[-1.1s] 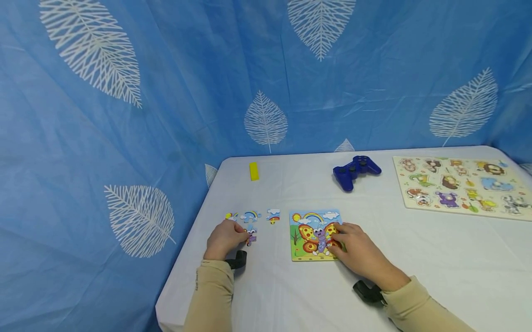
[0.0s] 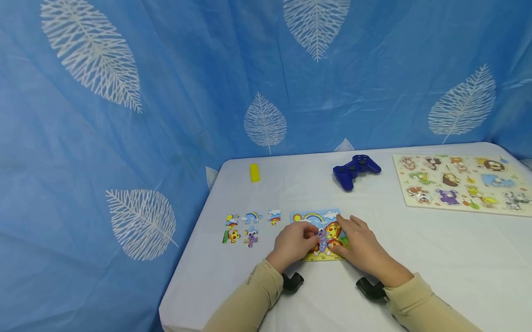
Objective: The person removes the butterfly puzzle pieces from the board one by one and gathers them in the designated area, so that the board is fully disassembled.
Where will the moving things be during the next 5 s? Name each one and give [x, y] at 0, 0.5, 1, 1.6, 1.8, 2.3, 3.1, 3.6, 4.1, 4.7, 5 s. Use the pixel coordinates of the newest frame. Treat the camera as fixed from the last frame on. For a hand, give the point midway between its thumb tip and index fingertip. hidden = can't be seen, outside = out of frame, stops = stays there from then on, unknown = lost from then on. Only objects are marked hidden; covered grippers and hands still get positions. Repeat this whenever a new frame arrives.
puzzle piece with yellow upper wing: [334, 231] [334, 231] [333, 230] [332, 230] [332, 229] [332, 229] [332, 230] [314, 221] [279, 226] [276, 232] [276, 233]
left hand: [321, 237] [328, 235] [327, 234] [327, 235] [326, 235] [327, 233] [326, 232] [308, 221] [273, 228] [270, 235] [270, 234]

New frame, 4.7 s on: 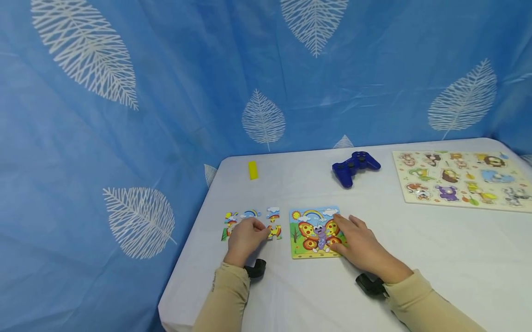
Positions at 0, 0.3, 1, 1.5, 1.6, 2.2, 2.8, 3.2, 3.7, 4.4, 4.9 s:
left hand: [268, 233] [269, 233] [286, 232] [301, 251] [301, 251] [303, 250] [303, 248] [303, 249] [304, 248] [302, 240] [301, 239]
right hand: [335, 232] [335, 232] [333, 232] [318, 250] stops

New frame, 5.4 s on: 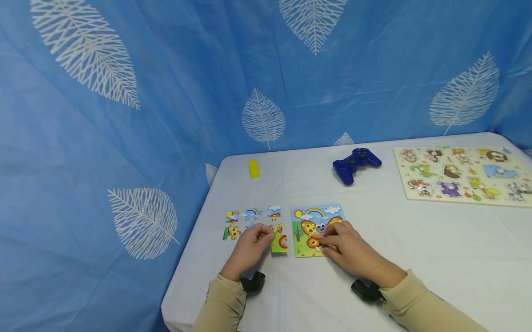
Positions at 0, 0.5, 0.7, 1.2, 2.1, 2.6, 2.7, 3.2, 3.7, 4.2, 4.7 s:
green corner puzzle piece with wing edge: [279, 243] [231, 254] stops
left hand: [276, 236] [229, 249] [225, 249] [228, 250] [241, 244] [312, 245] stops
right hand: [323, 248] [323, 248] [323, 247] [323, 248] [324, 248] [324, 249] [326, 246] [337, 234] [336, 238] stops

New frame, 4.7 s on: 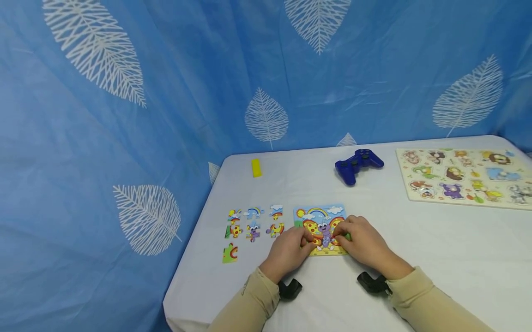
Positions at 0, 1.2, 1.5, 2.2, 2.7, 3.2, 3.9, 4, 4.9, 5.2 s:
puzzle piece with purple lower body: [326, 245] [325, 244] [325, 243] [326, 243] [312, 241] [255, 254] stops
left hand: [316, 245] [316, 243] [317, 242] [319, 243] [303, 241] [246, 252] [247, 255] stops

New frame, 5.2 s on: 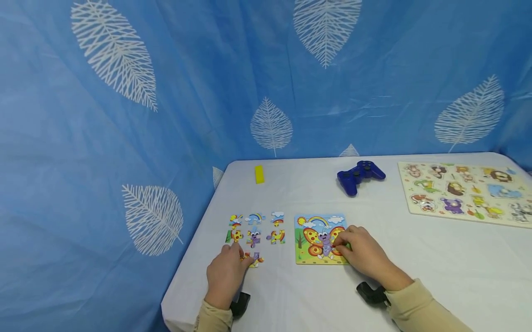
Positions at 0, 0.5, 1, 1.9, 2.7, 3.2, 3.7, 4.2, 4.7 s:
corner puzzle piece with orange lower wing: [338, 254] [338, 254] [338, 254] [338, 254] [340, 252] [340, 251] [340, 250] [342, 250] [283, 253]
left hand: [250, 261] [305, 258] [334, 257] [332, 244] [335, 248] [335, 248] [335, 247] [336, 248] [285, 248]
right hand: [338, 250] [338, 250] [339, 248] [349, 227] stops

